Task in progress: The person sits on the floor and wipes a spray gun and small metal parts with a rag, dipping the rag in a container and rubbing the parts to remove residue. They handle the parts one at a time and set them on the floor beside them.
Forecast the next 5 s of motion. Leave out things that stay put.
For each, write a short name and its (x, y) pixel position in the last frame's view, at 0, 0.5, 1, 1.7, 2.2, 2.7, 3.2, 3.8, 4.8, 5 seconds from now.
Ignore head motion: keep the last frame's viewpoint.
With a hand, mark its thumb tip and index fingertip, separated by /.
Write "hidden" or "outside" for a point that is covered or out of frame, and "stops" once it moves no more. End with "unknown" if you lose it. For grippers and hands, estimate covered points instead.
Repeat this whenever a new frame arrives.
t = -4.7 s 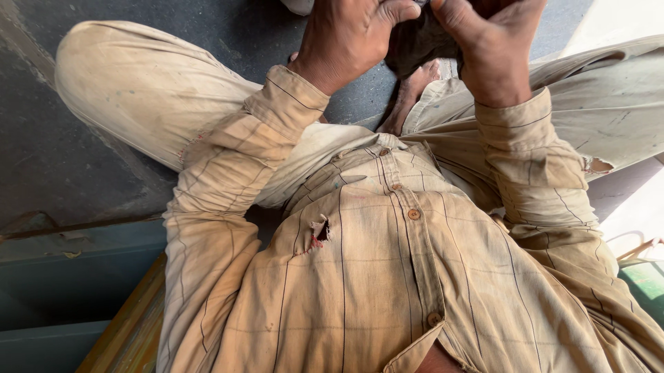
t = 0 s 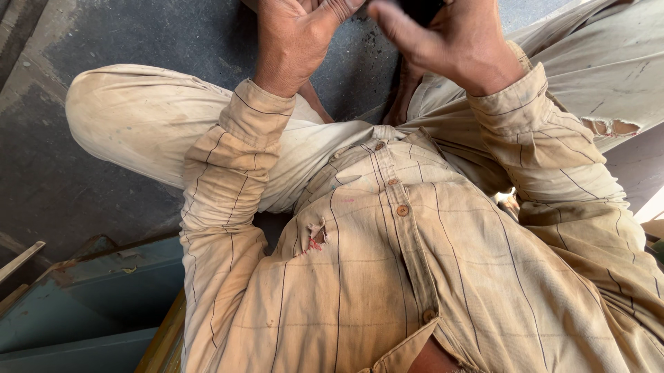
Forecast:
dark stained rag: (415, 10) (410, 12) (406, 14) outside outside outside outside (394, 53) (384, 66) (425, 14)

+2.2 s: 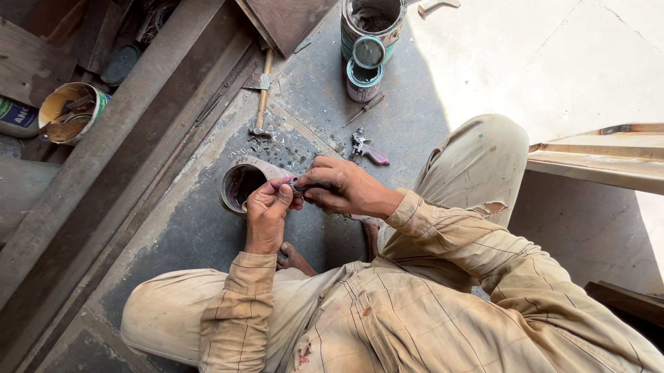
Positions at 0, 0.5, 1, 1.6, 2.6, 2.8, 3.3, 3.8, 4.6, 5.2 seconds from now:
dark stained rag: (316, 189) (319, 196) (320, 189) (327, 221) (324, 229) (342, 197) (359, 183) (327, 203) (332, 184) (332, 181)
small round metal spray gun cap: (294, 185) (291, 186) (292, 186) (303, 199) (276, 203) (270, 204) (271, 205) hidden hidden hidden
left hand: (287, 186)/(295, 183) (298, 191)/(291, 180) (295, 190)/(295, 177) (305, 203)/(295, 193) (290, 203)/(288, 203) (270, 209)/(272, 210) (264, 211)/(276, 208) (310, 214)/(306, 194) (334, 230)/(330, 210) (310, 211)/(305, 173)
right hand: (311, 198)/(300, 185) (306, 194)/(299, 191) (309, 195)/(304, 184) (310, 198)/(306, 195) (320, 194)/(314, 193) (348, 171)/(347, 167) (392, 156)/(392, 153) (327, 188)/(326, 178) (328, 167)/(336, 162) unknown

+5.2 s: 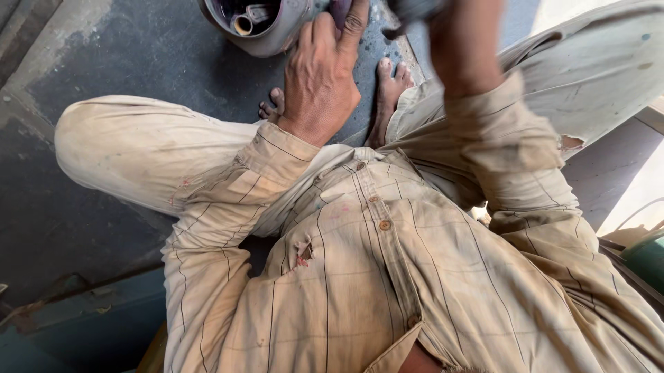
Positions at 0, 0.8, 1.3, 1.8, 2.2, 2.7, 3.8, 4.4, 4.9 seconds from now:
dark stained rag: (385, 21) (392, 15) (366, 11) (388, 13) (359, 15) (378, 25) hidden outside outside
left hand: (336, 59)/outside (379, 85)/outside (372, 81)/(364, 51) (384, 93)/(382, 15) (376, 84)/(369, 52) (374, 92)/outside outside outside outside

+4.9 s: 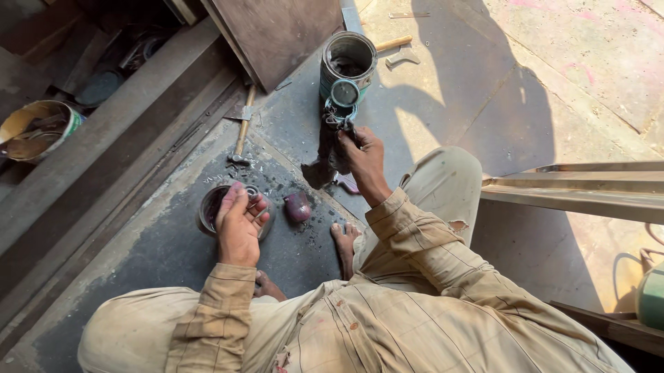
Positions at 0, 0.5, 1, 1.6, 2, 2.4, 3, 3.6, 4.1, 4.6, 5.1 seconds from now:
dark stained rag: (327, 157) (332, 162) (319, 157) (337, 165) (330, 161) (281, 129) (335, 123) (292, 160) (320, 167) (312, 165) (318, 161)
small round metal spray gun cap: (250, 192) (249, 189) (260, 190) (253, 187) (249, 189) (200, 191) (195, 190) (210, 189) (215, 189) stops
left hand: (240, 193)/(241, 182) (258, 197)/(245, 182) (264, 195)/(261, 184) (235, 186)/(262, 193) (227, 184)/(256, 198) (177, 190)/(211, 200) (173, 188)/(205, 201) (187, 185)/(217, 201) (193, 184)/(222, 201) (196, 183)/(225, 200) (196, 180)/(224, 197)
right hand: (341, 135)/(339, 135) (335, 135)/(336, 132) (336, 134)/(335, 134) (335, 134)/(335, 135) (330, 133)/(331, 135) (300, 95)/(263, 77) (338, 100)/(319, 90) (319, 141)/(306, 122) (320, 135)/(311, 127) (316, 145)/(307, 139) (318, 141)/(315, 132)

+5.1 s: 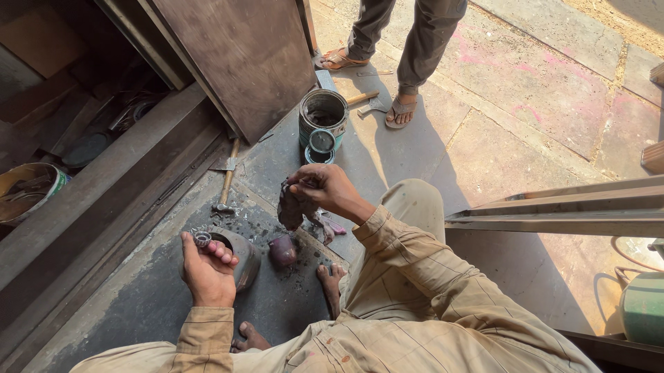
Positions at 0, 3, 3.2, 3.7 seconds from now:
dark stained rag: (297, 207) (232, 154) stops
small round metal spray gun cap: (202, 238) (166, 235) stops
left hand: (180, 235)/(207, 249) outside outside outside

